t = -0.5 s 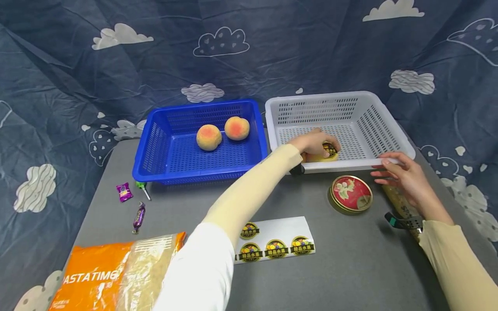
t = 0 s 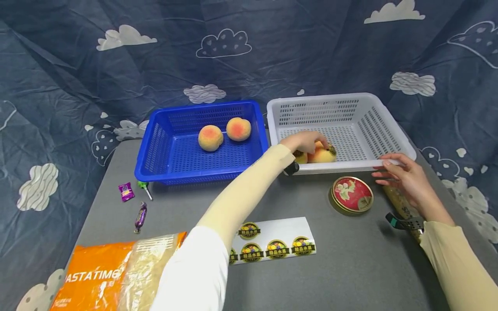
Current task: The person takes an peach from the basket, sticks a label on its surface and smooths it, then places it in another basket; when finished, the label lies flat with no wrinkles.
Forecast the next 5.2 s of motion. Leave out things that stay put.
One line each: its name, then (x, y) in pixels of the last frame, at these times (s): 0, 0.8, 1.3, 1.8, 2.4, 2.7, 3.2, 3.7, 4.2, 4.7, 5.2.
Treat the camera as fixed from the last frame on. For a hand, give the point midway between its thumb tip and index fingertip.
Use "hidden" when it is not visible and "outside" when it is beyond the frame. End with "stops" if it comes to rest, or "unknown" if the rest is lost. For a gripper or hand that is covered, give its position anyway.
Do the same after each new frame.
yellow-red peach: (239, 130) (239, 130) (239, 130) (239, 130) (223, 134) (225, 134) (228, 138) (223, 124) (255, 143) (279, 188) (272, 202)
left hand: (325, 148) (247, 168) (209, 162) (210, 162) (211, 162) (214, 165) (218, 171) stops
right hand: (388, 161) (347, 133) (257, 101) (239, 121) (228, 133) (230, 133) (232, 134) (230, 118) (264, 135) (287, 179) (279, 200)

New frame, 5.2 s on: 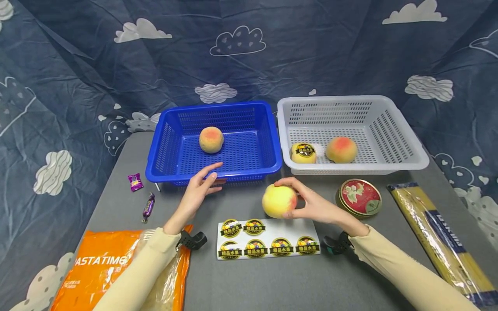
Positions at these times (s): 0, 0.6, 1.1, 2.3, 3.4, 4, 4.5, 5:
round black and gold label: (254, 227) (254, 227) (254, 227) (254, 238) (276, 200) stops
left hand: (227, 168) (224, 168) (240, 194) (250, 253) (273, 202) (281, 201) stops
right hand: (286, 199) (283, 205) (281, 204) (268, 244) (289, 193) (287, 198) (291, 201) (292, 198)

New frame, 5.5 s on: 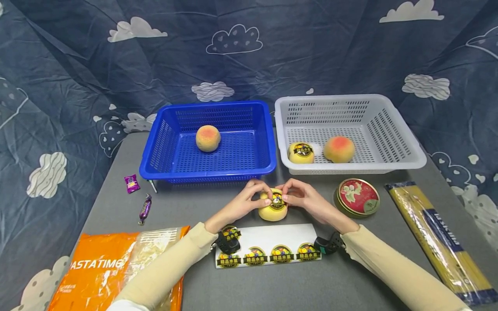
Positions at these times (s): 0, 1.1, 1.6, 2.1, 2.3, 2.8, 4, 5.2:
yellow-red peach: (272, 206) (272, 206) (273, 207) (273, 208) (275, 208) (294, 187) (306, 133) (310, 137)
round black and gold label: (276, 200) (274, 202) (276, 203) (276, 204) (278, 204) (296, 183) (310, 126) (313, 132)
left hand: (277, 200) (281, 202) (278, 198) (286, 200) (289, 204) (306, 181) (316, 127) (220, 172)
right hand: (290, 195) (287, 199) (290, 197) (296, 189) (331, 171) (398, 163) (400, 163) (316, 118)

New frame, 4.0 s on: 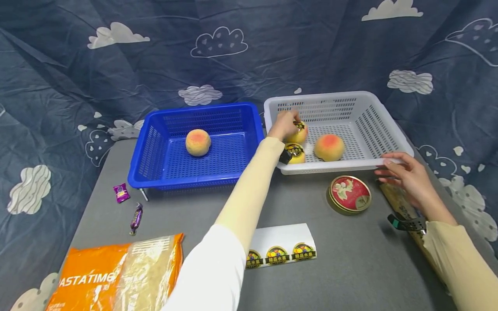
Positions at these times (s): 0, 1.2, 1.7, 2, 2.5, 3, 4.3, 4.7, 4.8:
yellow-red peach: (198, 143) (198, 143) (198, 143) (198, 143) (199, 144) (207, 143) (262, 207) stops
left hand: (305, 126) (210, 177) (183, 173) stops
right hand: (388, 159) (304, 119) (211, 115) (199, 126) (203, 142) (208, 137) (269, 208) stops

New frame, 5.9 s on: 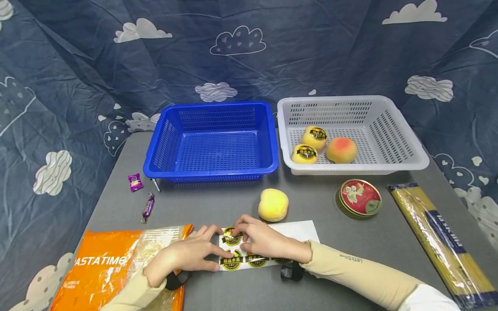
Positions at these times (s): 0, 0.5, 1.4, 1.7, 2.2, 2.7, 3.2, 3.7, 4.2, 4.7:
round black and gold label: (232, 237) (252, 222) (275, 203) stops
left hand: (234, 260) (238, 252) (278, 204) (276, 204) (277, 204) (279, 201) (279, 200) (278, 201) (282, 206) (279, 202)
right hand: (245, 239) (264, 217) (284, 204) (289, 204) (289, 201) (292, 200) (290, 197) (287, 203) (290, 202) (289, 196)

